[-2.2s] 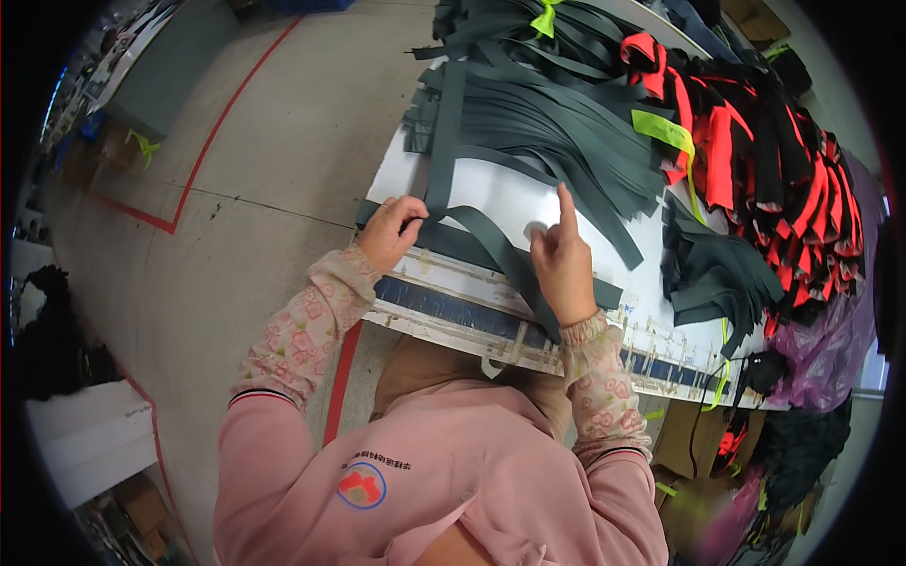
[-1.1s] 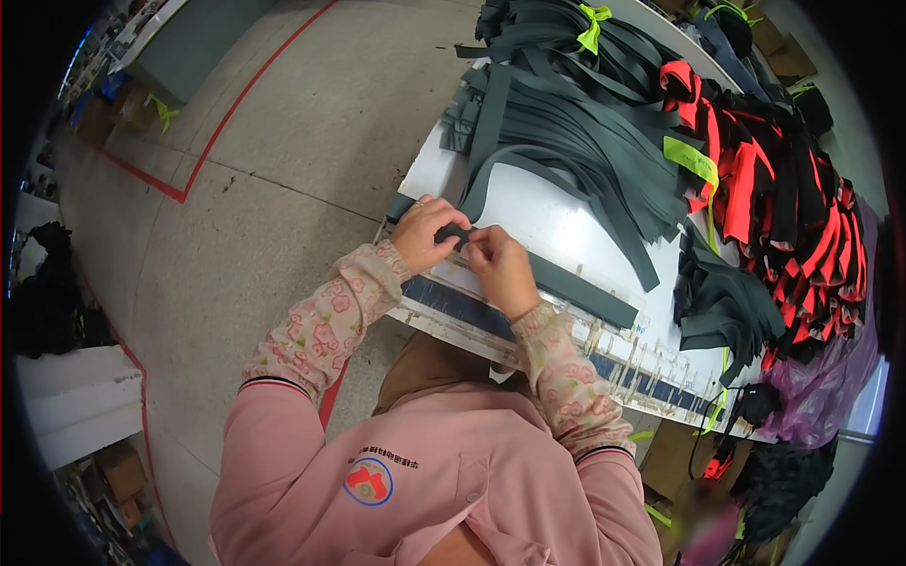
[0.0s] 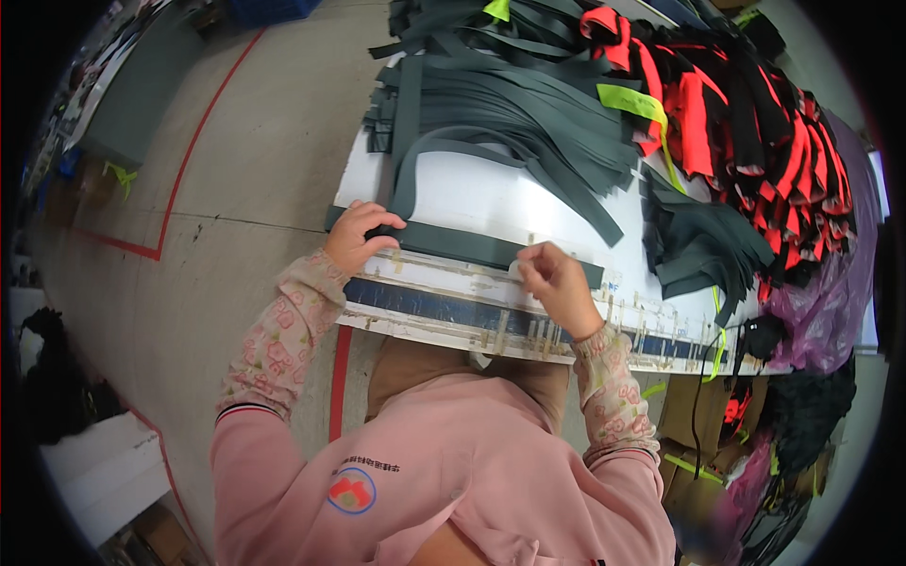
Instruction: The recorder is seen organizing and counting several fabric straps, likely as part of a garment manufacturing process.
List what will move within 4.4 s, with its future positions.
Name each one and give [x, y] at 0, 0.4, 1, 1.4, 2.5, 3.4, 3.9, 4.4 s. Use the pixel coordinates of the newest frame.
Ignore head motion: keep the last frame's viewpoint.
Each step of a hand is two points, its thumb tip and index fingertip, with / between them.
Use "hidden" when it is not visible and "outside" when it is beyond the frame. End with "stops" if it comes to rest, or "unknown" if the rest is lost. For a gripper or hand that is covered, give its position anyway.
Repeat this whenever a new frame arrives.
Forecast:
white tailor's chalk: [517, 269] [501, 279] [412, 238] [445, 243] [522, 230] [489, 243] [540, 270] [509, 265]
bundle of dark green fabric straps: [456, 245] [446, 242] [420, 238] [427, 239] [453, 245] [445, 243] [468, 247] [453, 245]
left hand: [394, 245]/[399, 227] [391, 228]/[394, 225] [398, 240]/[398, 227] [401, 241]/[400, 226] [391, 225]/[395, 221] [400, 240]/[400, 227] [398, 249]/[396, 229] [391, 229]/[394, 223]
right hand: [525, 265]/[525, 261] [498, 282]/[492, 253] [416, 239]/[421, 231] [451, 238]/[451, 234] [515, 239]/[528, 198] [495, 239]/[494, 236] [544, 270]/[547, 264] [512, 267]/[513, 236]

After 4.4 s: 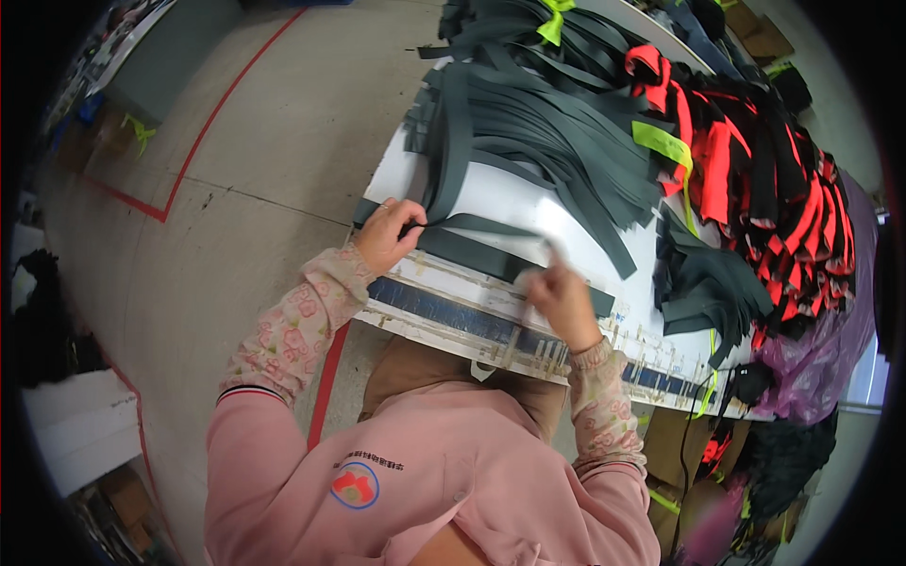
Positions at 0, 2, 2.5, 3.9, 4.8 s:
white tailor's chalk: [527, 282] [537, 264] [434, 246] [501, 327] [460, 251]
bundle of dark green fabric straps: [476, 255] [476, 255] [437, 240] [476, 254] [447, 247]
right hand: [529, 285]/[533, 254] [545, 263]/[560, 225] [440, 245]/[444, 239] [505, 324]/[496, 302] [465, 247]/[466, 242]

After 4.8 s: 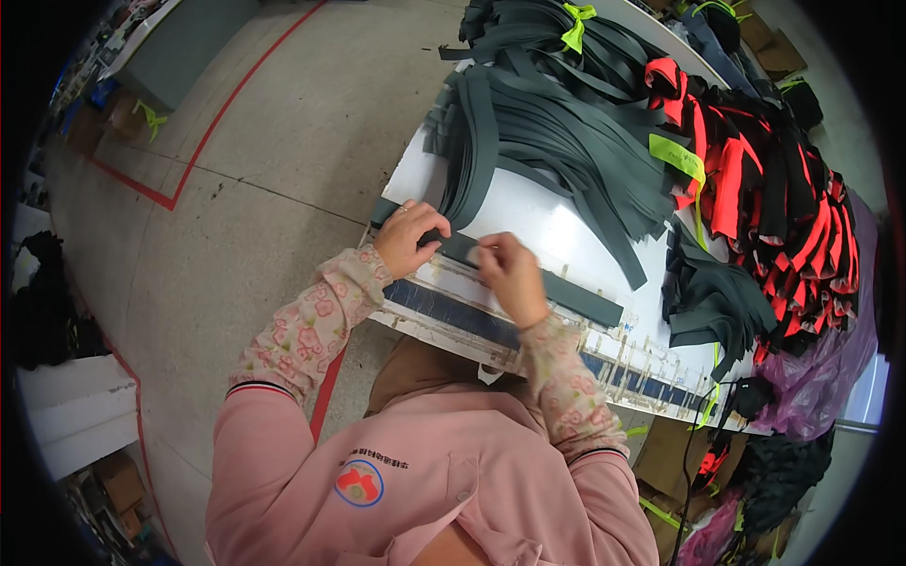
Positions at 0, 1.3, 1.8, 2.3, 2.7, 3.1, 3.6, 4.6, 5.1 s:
white tailor's chalk: [477, 255] [495, 257] [449, 250] [570, 299] [570, 295] [549, 272] [450, 251] [564, 303] [561, 252]
bundle of dark green fabric straps: [464, 250] [474, 252] [452, 241] [503, 264] [505, 266] [491, 259] [454, 242] [504, 266] [490, 260]
right hand: [483, 251]/[483, 247] [500, 259]/[510, 232] [456, 247]/[461, 244] [576, 299]/[578, 294] [573, 299]/[575, 293] [557, 273]/[574, 237] [456, 249]/[462, 241] [571, 298]/[575, 294] [558, 260]/[582, 225]

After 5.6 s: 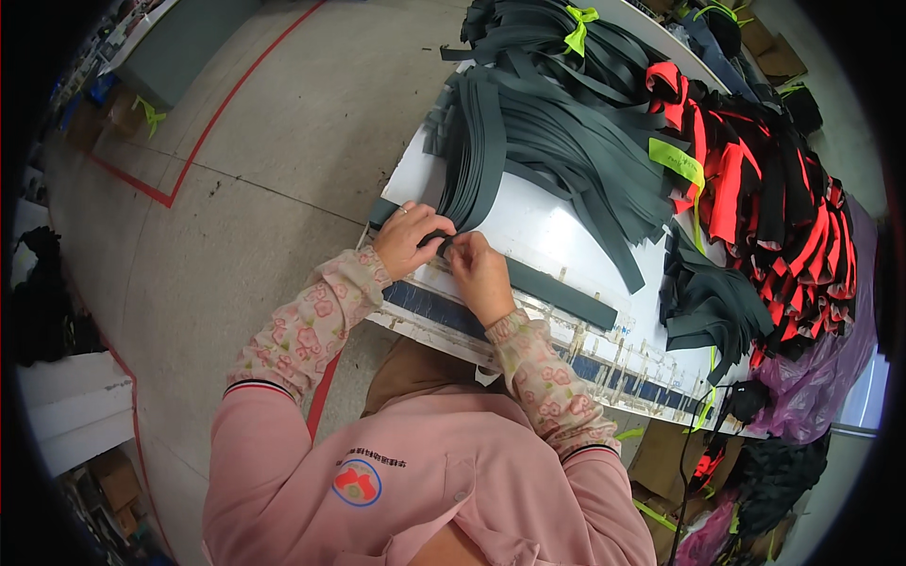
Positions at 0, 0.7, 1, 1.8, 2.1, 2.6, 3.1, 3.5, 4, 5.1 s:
white tailor's chalk: [449, 253] [565, 305] [568, 291] [506, 260] [467, 245] [455, 254] [532, 273] [562, 301] [542, 306] [449, 253]
bundle of dark green fabric straps: [453, 245] [501, 270] [501, 265] [480, 260] [454, 245] [452, 247] [488, 261] [500, 268] [498, 265] [456, 242]
left hand: [438, 243]/[447, 231] [435, 253]/[450, 243] [432, 253]/[445, 236] [452, 247]/[466, 244] [436, 243]/[462, 231] [439, 246]/[465, 232] [436, 247]/[462, 233] [430, 258]/[454, 232] [431, 250]/[455, 230] [434, 247]/[450, 238]
right hand: [454, 252]/[460, 246] [569, 307]/[574, 302] [571, 293]/[572, 293] [509, 262]/[514, 243] [470, 248]/[479, 238] [456, 255]/[466, 248] [539, 271]/[541, 268] [567, 303]/[572, 300] [556, 300]/[556, 293] [454, 250]/[458, 245]

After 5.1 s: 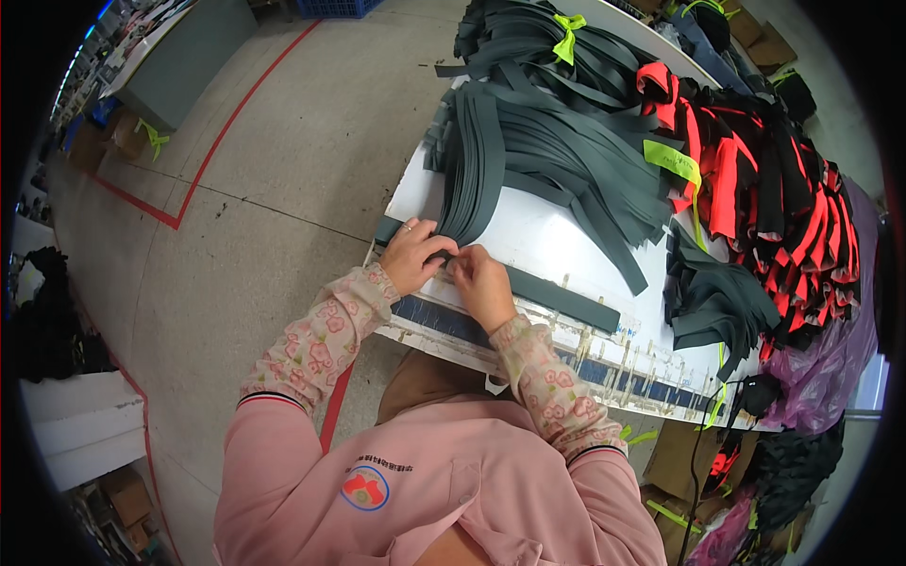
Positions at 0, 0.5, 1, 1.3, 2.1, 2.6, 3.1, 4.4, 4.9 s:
white tailor's chalk: [453, 266] [570, 306] [575, 297] [503, 342] [458, 266] [453, 271] [571, 307] [456, 270] [451, 273]
bundle of dark green fabric straps: [459, 255] [501, 277] [506, 273] [504, 287] [460, 257] [456, 261] [505, 277] [461, 260] [458, 261]
right hand: [457, 263]/[461, 258] [576, 307]/[577, 303] [581, 295]/[581, 293] [506, 342]/[499, 314] [460, 267]/[470, 258] [458, 266]/[465, 261] [575, 308]/[579, 305] [457, 268]/[466, 261] [456, 268]/[463, 262]

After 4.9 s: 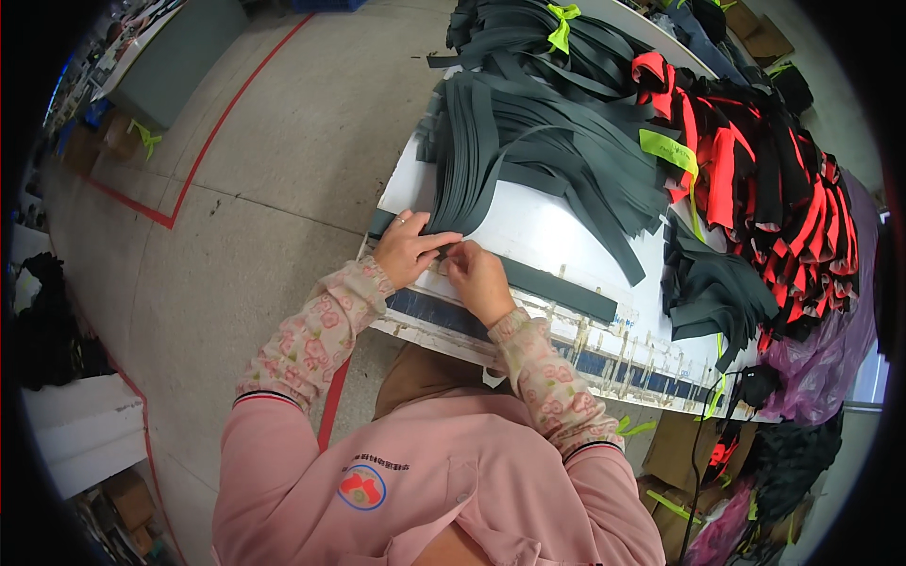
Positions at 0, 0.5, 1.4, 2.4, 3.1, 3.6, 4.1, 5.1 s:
white tailor's chalk: [446, 265] [567, 300] [559, 253] [567, 290] [549, 300] [483, 262] [444, 258] [567, 294]
bundle of dark green fabric straps: [453, 252] [499, 269] [491, 266] [498, 269] [495, 268] [465, 258] [448, 248] [497, 268]
left hand: [434, 251]/[459, 238] [431, 257]/[454, 238] [433, 247]/[436, 236] [427, 250]/[451, 243] [431, 257]/[448, 243] [433, 247]/[439, 230] [435, 247]/[439, 229] [433, 262]/[444, 245]
right hand: [451, 259]/[458, 253] [573, 299]/[575, 295] [552, 259]/[573, 224] [572, 288]/[573, 285] [555, 297]/[554, 292] [487, 265]/[490, 247] [449, 258]/[456, 249] [571, 293]/[571, 290]

